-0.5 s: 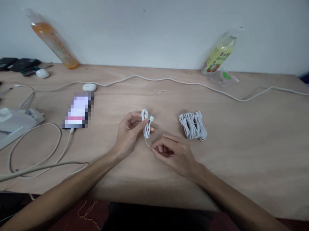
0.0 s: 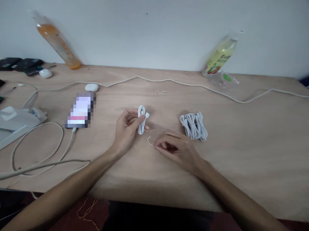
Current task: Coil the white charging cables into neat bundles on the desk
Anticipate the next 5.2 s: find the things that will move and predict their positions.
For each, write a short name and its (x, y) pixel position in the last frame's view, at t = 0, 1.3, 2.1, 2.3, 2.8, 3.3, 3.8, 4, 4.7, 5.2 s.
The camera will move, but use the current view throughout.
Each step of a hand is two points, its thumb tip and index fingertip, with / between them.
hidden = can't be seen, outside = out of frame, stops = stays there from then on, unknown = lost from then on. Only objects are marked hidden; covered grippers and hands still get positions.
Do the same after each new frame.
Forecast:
white coiled USB cable: (142, 120) (149, 120) stops
white twist tie: (150, 142) (162, 134) stops
left hand: (149, 115)/(141, 116) (157, 135)/(161, 137) (158, 130)/(157, 135) (158, 130)/(158, 136) (160, 132)/(159, 138) (160, 131)/(159, 137) (159, 129)/(158, 136) (159, 129)/(158, 135) (160, 129)/(158, 136) (162, 132)/(159, 138)
right hand: (156, 145)/(156, 150) (162, 133)/(163, 136) (165, 132)/(163, 136) (164, 130)/(161, 140) (162, 131)/(165, 137) (164, 129)/(165, 138) (163, 129)/(162, 137) (164, 128)/(162, 136) (164, 129)/(163, 136) (167, 126)/(168, 134)

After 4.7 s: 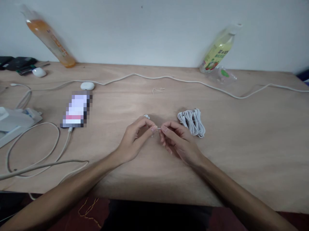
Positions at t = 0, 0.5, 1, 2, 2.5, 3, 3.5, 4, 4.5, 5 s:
right hand: (161, 126)/(160, 134) (164, 124)/(165, 132) (158, 133)/(157, 137) (157, 130)/(157, 140) (157, 131)/(159, 139) (160, 133)/(163, 141) (158, 129)/(160, 134) (157, 130)/(160, 134) (158, 128)/(158, 135) (157, 133)/(160, 139)

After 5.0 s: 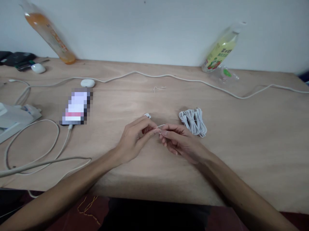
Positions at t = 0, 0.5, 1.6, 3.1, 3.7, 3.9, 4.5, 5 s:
white coiled USB cable: (147, 116) (148, 116) (147, 115) (145, 118) (147, 124) (148, 124) (158, 124) (158, 125)
left hand: (159, 130)/(157, 135) (158, 128)/(153, 135) (158, 123)/(153, 133) (146, 120)/(143, 120) (155, 118)/(153, 122) (152, 114)/(155, 122) (153, 118)/(153, 104) (158, 125)/(155, 121)
right hand: (159, 132)/(161, 138) (160, 130)/(161, 138) (157, 130)/(159, 134) (166, 127)/(165, 124) (152, 126)/(155, 122) (151, 126)/(154, 125) (157, 123)/(161, 122) (160, 121)/(159, 116)

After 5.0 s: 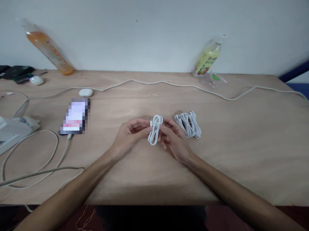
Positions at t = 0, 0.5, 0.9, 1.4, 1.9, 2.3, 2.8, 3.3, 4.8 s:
white coiled USB cable: (155, 130) (156, 131) (159, 127) (158, 125) (157, 126) (155, 126) (153, 123) (154, 125) (154, 126)
left hand: (155, 129)/(153, 126) (156, 134)/(153, 126) (161, 139)/(155, 129) (156, 135)/(153, 126) (153, 130)/(151, 124) (152, 127)/(150, 121) (148, 123)/(147, 119) (148, 122)/(147, 118) (156, 133)/(156, 115)
right hand: (156, 125)/(156, 121) (155, 128)/(151, 118) (155, 126)/(154, 116) (153, 130)/(155, 117) (153, 130)/(151, 117) (149, 135)/(152, 121) (153, 130)/(150, 116) (157, 131)/(151, 124) (149, 140)/(152, 132)

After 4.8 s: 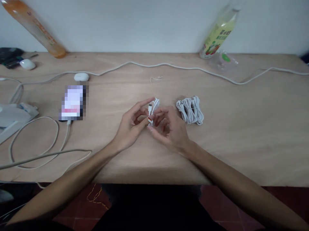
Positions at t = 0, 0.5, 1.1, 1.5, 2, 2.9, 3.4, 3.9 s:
left hand: (155, 118)/(156, 100) (156, 117)/(157, 105) (156, 112)/(157, 112) (155, 112)/(158, 113) (158, 117)/(162, 118) (154, 112)/(160, 110) (153, 111)/(158, 110) (156, 114)/(156, 112)
right hand: (148, 126)/(152, 118) (155, 112)/(158, 117) (158, 109)/(160, 118) (159, 108)/(158, 114) (160, 109)/(159, 116) (158, 111)/(156, 115) (154, 116)/(146, 122) (157, 113)/(153, 126)

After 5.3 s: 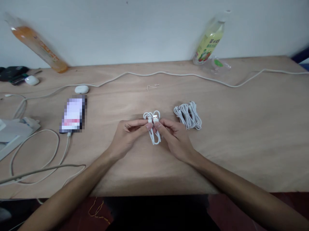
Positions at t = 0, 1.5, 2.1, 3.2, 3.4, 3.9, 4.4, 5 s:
right hand: (153, 122)/(153, 136) (155, 126)/(154, 136) (155, 126)/(155, 136) (154, 126)/(156, 136) (154, 126)/(157, 137) (154, 125)/(154, 134) (154, 124)/(149, 132) (154, 125)/(148, 131)

